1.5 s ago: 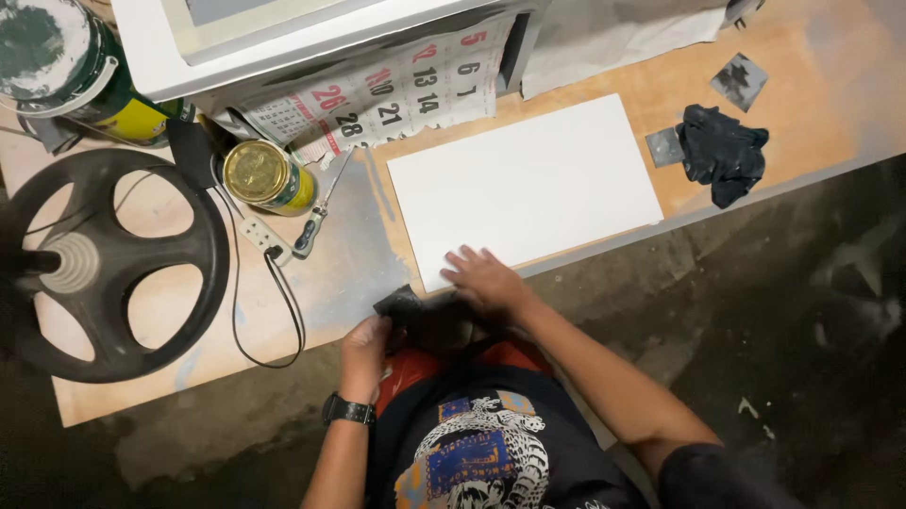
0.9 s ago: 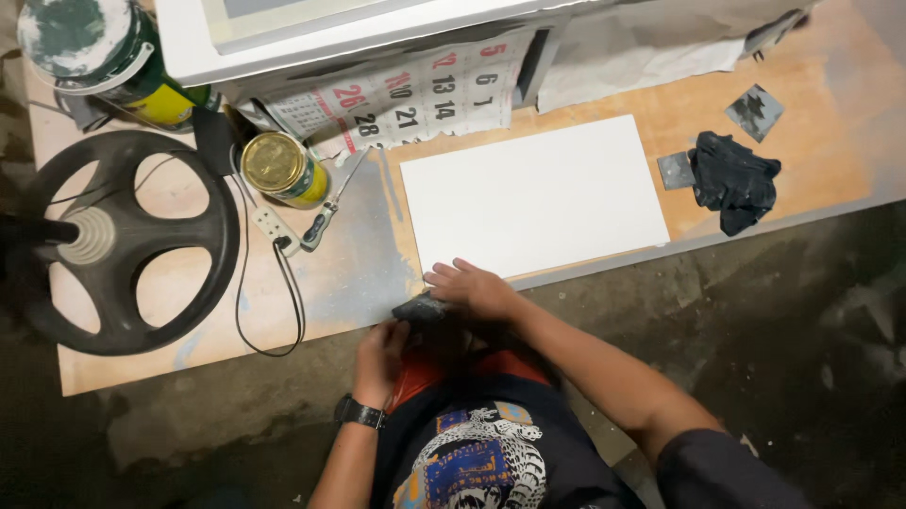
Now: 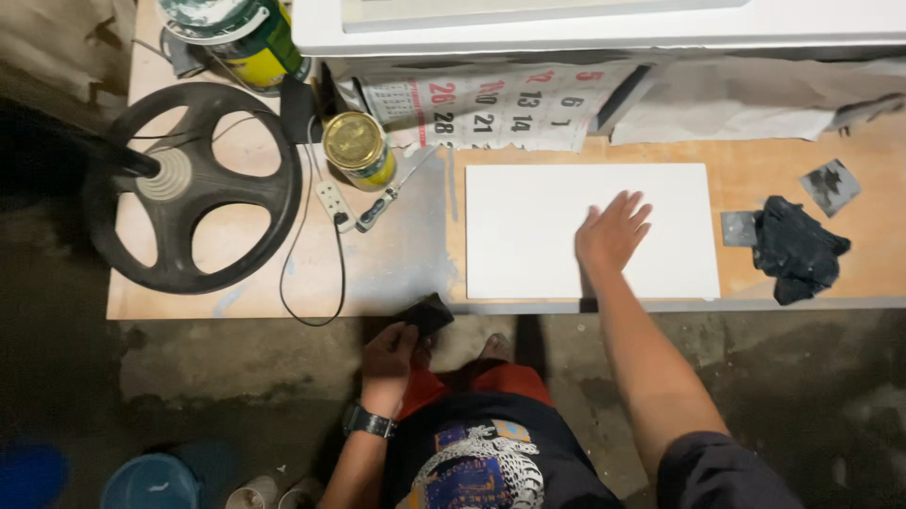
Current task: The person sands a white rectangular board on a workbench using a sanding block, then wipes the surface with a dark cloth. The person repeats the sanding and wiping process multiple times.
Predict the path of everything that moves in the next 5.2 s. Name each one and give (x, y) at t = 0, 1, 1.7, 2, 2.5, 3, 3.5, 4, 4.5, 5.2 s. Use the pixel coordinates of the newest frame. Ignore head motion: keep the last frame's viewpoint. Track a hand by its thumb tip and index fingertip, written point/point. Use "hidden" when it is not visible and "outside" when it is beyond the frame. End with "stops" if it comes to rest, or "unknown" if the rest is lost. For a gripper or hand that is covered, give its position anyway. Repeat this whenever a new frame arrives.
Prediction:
small dark gray sanding block: (425, 317) (478, 287) (447, 281) (438, 288) (424, 307) (418, 313) (424, 308) (443, 299) (467, 299) (446, 294)
left hand: (416, 330)/(415, 328) (463, 297)/(469, 303) (433, 292)/(442, 295) (425, 301)/(430, 313) (411, 319)/(407, 320) (402, 330)/(404, 329) (409, 321)/(416, 321) (428, 310)/(434, 317) (452, 312)/(455, 314) (431, 304)/(436, 314)
right hand: (593, 209)/(627, 194) (502, 275)/(486, 258) (495, 206)/(494, 181) (455, 232)/(454, 197) (438, 250)/(423, 232) (450, 299)/(437, 275) (452, 354)/(444, 336) (455, 378)/(446, 359) (679, 282)/(721, 270) (559, 264)/(579, 239)

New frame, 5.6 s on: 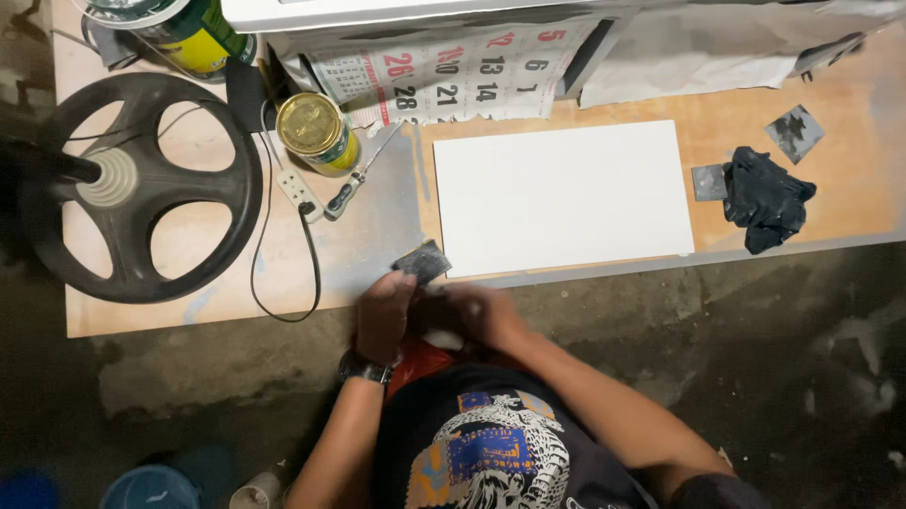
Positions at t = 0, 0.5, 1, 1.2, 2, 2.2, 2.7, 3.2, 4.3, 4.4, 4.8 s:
small dark gray sanding block: (420, 263) (524, 298) (568, 303) (578, 293) (573, 270) (569, 269) (578, 296) (576, 299) (674, 342) (679, 334) (699, 314)
left hand: (408, 275)/(411, 290) (510, 299)/(510, 307) (520, 277)/(512, 239) (499, 259)/(506, 220) (472, 237)/(481, 198) (452, 212)/(453, 167) (461, 252)/(463, 219) (453, 192)/(448, 158) (613, 315)/(620, 302) (601, 235)/(605, 202) (619, 176)/(594, 139)
right hand: (455, 303)/(447, 299) (529, 295)/(522, 277) (570, 301)/(570, 295) (581, 293)/(585, 282) (575, 269)/(577, 265) (572, 266)/(573, 263) (581, 296)/(584, 289) (580, 298)/(582, 291) (681, 344)/(684, 339) (688, 334)/(689, 328) (709, 314)/(708, 308)

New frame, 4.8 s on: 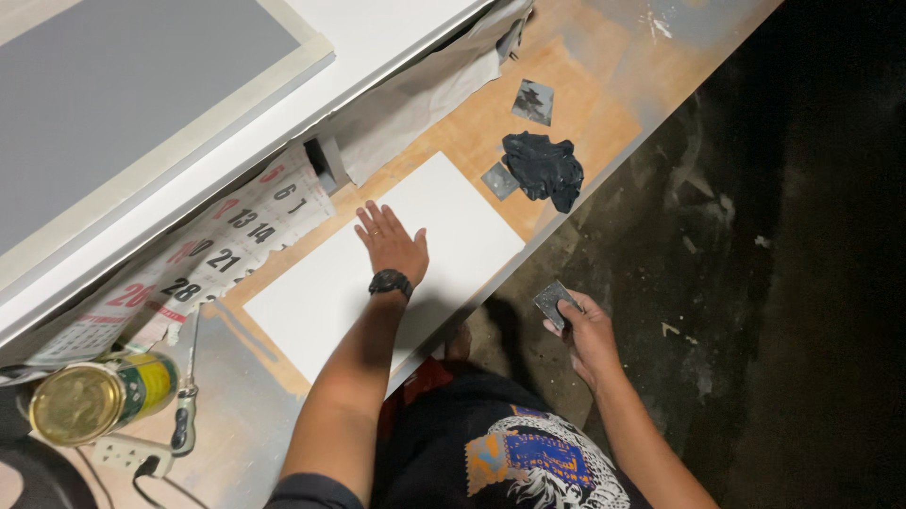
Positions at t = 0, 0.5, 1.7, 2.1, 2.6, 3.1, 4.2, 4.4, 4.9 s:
small dark gray sanding block: (555, 304) (596, 317) (521, 314) (501, 317) (494, 272) hidden hidden hidden hidden
left hand: (424, 230)/(383, 210) (528, 283)/(533, 258) (432, 330)/(397, 296) (478, 396)/(478, 375) (405, 413)/(389, 387) (386, 418)/(376, 399) (381, 417)/(333, 386) (381, 416)/(332, 384) (390, 420)/(332, 386)
right hand: (560, 301)/(558, 293) (601, 317)/(598, 307) (518, 315)/(520, 297) (500, 319)/(497, 300) (494, 275)/(482, 259) (462, 338)/(422, 346) (415, 349)/(393, 349) (450, 328)/(424, 333) (420, 336)/(393, 339)

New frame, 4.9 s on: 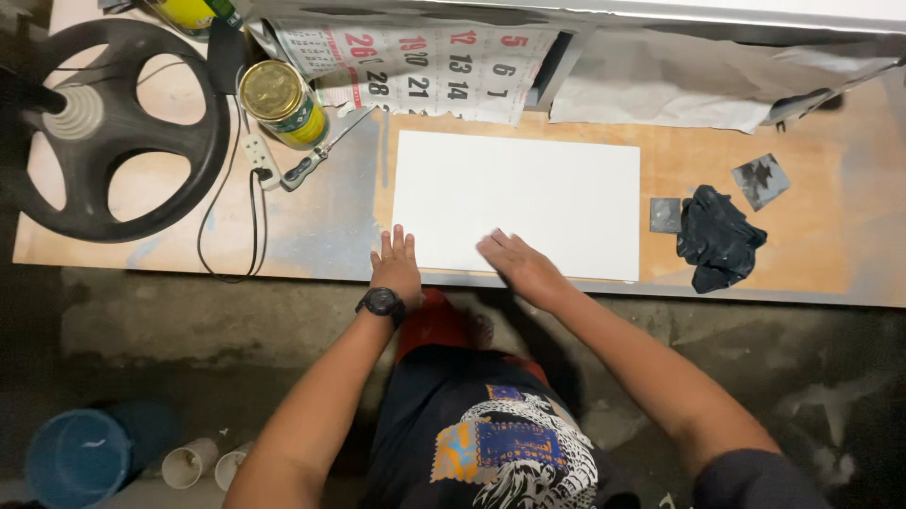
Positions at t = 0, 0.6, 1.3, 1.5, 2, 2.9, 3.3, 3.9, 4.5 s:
small dark gray sanding block: hidden (476, 220) (510, 262) (518, 273) hidden hidden (507, 267) (494, 252) hidden
left hand: (422, 299)/(408, 238) (442, 298)/(410, 233) (452, 263)/(417, 215) (447, 264)/(412, 211) stops
right hand: (498, 264)/(477, 247) (482, 238)/(468, 218) (513, 253)/(500, 226) (526, 297)/(511, 271) (512, 272)/(499, 246) (515, 240)/(504, 217) (515, 287)/(503, 258) (500, 281)/(488, 245) (496, 268)/(482, 235)

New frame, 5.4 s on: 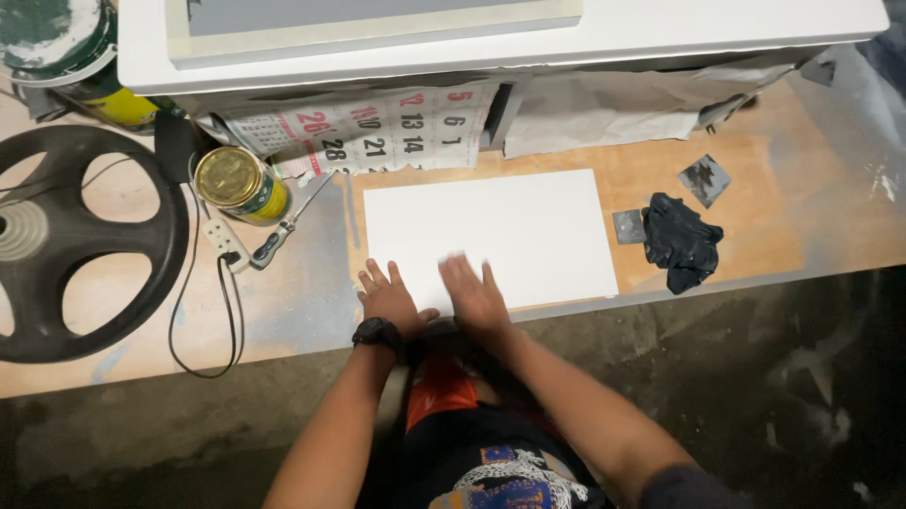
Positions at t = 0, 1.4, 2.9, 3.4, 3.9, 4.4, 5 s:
small dark gray sanding block: hidden hidden hidden hidden hidden (537, 210) (545, 246)
right hand: (460, 291)/(437, 265) (474, 260)/(454, 238) (526, 309)/(508, 275) (527, 280)/(517, 247) (533, 249)/(521, 218) (542, 228)/(536, 199) (547, 235)/(539, 207)

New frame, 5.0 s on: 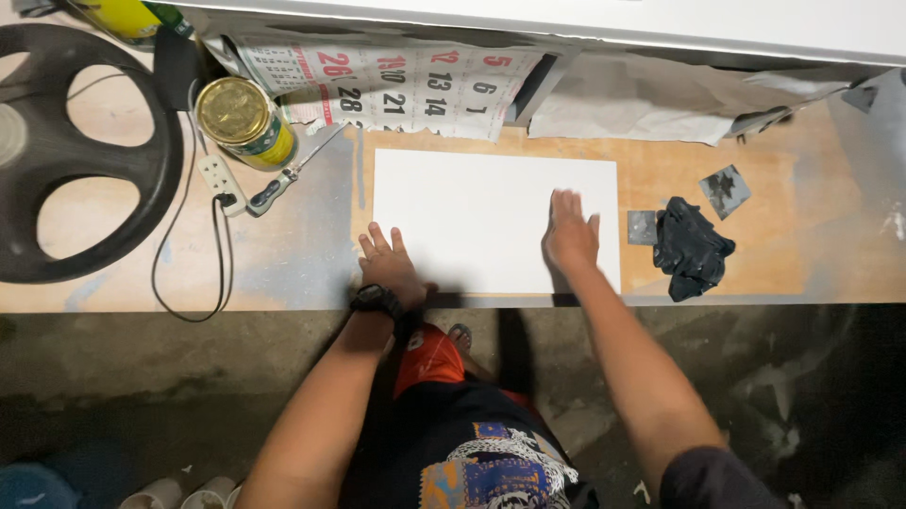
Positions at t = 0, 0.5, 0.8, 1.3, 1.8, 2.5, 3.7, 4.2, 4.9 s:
small dark gray sanding block: (556, 233) (557, 264) (598, 262) (567, 285) (570, 286) hidden (447, 288) (459, 281) (498, 298)
right hand: (560, 223)/(556, 192) (566, 277)/(555, 250) (599, 269)/(603, 247) (576, 303)/(565, 274) (580, 304)/(565, 275) (561, 313)/(532, 293) (463, 311)/(440, 291) (478, 297)/(449, 283) (524, 324)/(491, 301)

